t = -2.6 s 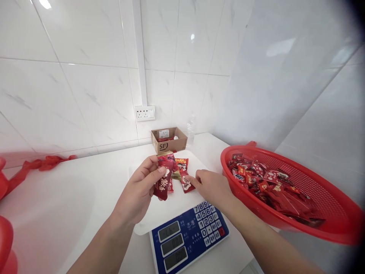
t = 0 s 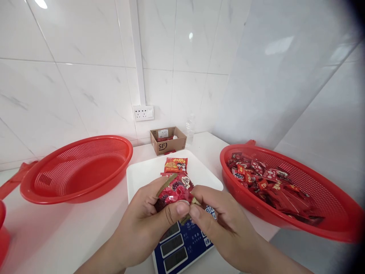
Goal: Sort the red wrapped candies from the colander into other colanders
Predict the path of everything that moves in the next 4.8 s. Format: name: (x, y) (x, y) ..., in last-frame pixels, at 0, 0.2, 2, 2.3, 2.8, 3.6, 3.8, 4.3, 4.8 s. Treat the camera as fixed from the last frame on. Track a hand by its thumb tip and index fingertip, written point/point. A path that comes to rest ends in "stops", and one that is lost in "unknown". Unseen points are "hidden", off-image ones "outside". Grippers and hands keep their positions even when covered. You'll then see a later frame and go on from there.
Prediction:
cranberry candy with gold ends: (175, 195) (180, 199) (178, 168) (178, 169) (179, 169) (157, 167) stops
maroon candy with lettering: (160, 205) (166, 226) (159, 183) (161, 186) (160, 184) (149, 186) stops
left hand: (190, 201)/(182, 210) (183, 184)/(179, 211) (182, 175)/(177, 190) (183, 177)/(178, 190) (180, 175)/(178, 187) (151, 159)/(163, 176) (152, 157)/(166, 175) (152, 155)/(169, 175) (149, 158)/(162, 175)
right hand: (188, 204)/(204, 222) (188, 198)/(204, 223) (172, 162)/(168, 189) (174, 164)/(169, 186) (168, 166)/(176, 186) (168, 167)/(170, 180) (168, 172)/(168, 183) (168, 175)/(164, 186) (167, 169)/(167, 179)

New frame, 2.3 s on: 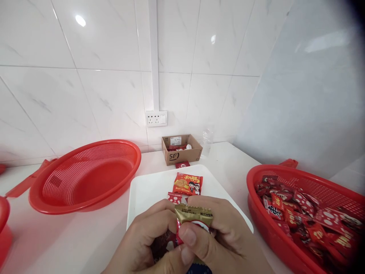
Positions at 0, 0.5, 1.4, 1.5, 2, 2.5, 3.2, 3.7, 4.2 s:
cranberry candy with gold ends: (192, 221) (192, 219) (160, 206) (159, 209) (161, 211) (161, 207) (158, 195) (157, 192) (162, 196)
maroon candy with lettering: (163, 245) (161, 239) (144, 239) (142, 242) (139, 245) (139, 245) (141, 236) (144, 234) (142, 220)
left hand: (199, 243)/(190, 255) (195, 234)/(189, 249) (152, 194)/(168, 219) (154, 192)/(172, 219) (154, 191)/(177, 220) (148, 199)/(166, 222) (146, 200)/(159, 216) (152, 195)/(158, 221) (165, 213)/(175, 209)
right hand: (185, 225)/(175, 247) (175, 221)/(186, 248) (176, 211)/(178, 235) (175, 219)/(174, 239) (175, 225)/(167, 243) (175, 212)/(174, 227) (179, 218)/(169, 224) (171, 223)/(162, 224) (181, 218)/(173, 221)

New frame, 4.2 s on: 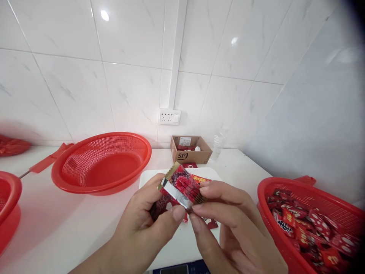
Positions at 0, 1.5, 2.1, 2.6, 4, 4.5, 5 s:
cranberry candy with gold ends: (181, 188) (181, 194) (190, 193) (199, 192) (196, 191) hidden hidden
maroon candy with lettering: (163, 207) (160, 211) (165, 209) (170, 229) (169, 182) (189, 208) (196, 202)
left hand: (185, 204)/(194, 202) (185, 198)/(183, 212) (186, 198)/(187, 218) (184, 194)/(180, 217) (176, 182)/(168, 159) (198, 211)/(196, 186) (194, 204)/(190, 219)
right hand: (199, 212)/(193, 212) (202, 196)/(200, 207) (199, 199)/(206, 172) (215, 191)/(220, 186) (203, 180)/(198, 178) (195, 199)/(199, 213) (209, 192)/(209, 207)

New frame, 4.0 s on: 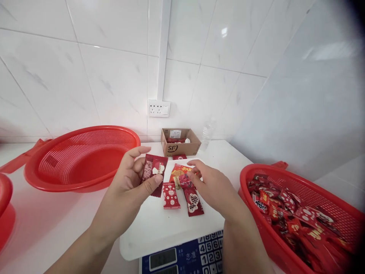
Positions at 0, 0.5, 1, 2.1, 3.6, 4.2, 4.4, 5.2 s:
orange-red snack packet: (180, 173) (180, 173) (180, 173) (180, 173) (180, 173) (180, 173) (180, 173) (202, 178)
red candy with white dots: (171, 196) (171, 196) (171, 196) (171, 196) (163, 188) hidden hidden (91, 179)
dark red candy with white emblem: (193, 202) (193, 202) (193, 202) (193, 202) (193, 202) (193, 202) (193, 202) (211, 211)
cranberry candy with gold ends: (184, 180) hidden hidden hidden hidden (181, 189) (181, 189) hidden
maroon candy with lettering: (154, 174) (174, 197) (180, 191) (183, 184) hidden hidden hidden hidden
left hand: (161, 173)/(153, 151) (182, 199)/(182, 175) (178, 192)/(174, 207) (168, 180)/(173, 192) (199, 216)/(192, 180) (159, 182)/(159, 171) (131, 157)/(130, 148) (210, 210)/(202, 179)
right hand: (190, 170)/(186, 169) (180, 188)/(184, 201) (192, 180)/(193, 194) (192, 180)/(187, 192) (236, 203)/(226, 196) (238, 202)/(225, 197) stops

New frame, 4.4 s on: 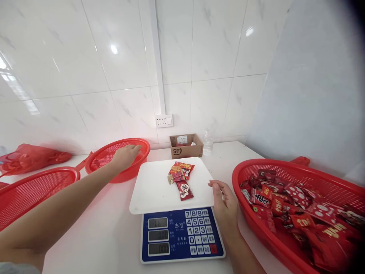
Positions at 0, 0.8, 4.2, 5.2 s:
orange-red snack packet: (182, 169) (190, 169) hidden (118, 166)
dark red candy with white emblem: (184, 190) (190, 189) (134, 163) (134, 163)
left hand: (141, 156)/(141, 151) (197, 194)/(196, 173) unknown

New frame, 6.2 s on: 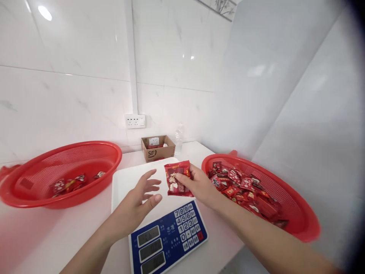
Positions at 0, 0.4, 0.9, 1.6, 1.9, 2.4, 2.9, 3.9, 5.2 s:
large red packet with gold emblem: (180, 175) (159, 177) (159, 163) (152, 170) (153, 170) (150, 173) (151, 173) (155, 178) (147, 172)
small maroon candy with lettering: (176, 184) (146, 179) (128, 169) (134, 162) (135, 162) (133, 162) (134, 162) (140, 165) (129, 159)
left hand: (160, 190)/(156, 172) (152, 179)/(146, 163) (134, 162)/(139, 158) (149, 164)/(156, 169) (149, 165)/(157, 168) (148, 166)/(153, 172) (149, 167)/(154, 171) (153, 172)/(155, 180) (142, 160)/(152, 165)
right hand: (175, 174)/(174, 171) (156, 168)/(151, 168) (165, 154)/(156, 151) (148, 168)/(141, 173) (147, 168)/(140, 170) (153, 166)/(148, 180) (152, 167)/(150, 180) (158, 158)/(166, 175) (151, 167)/(151, 181)

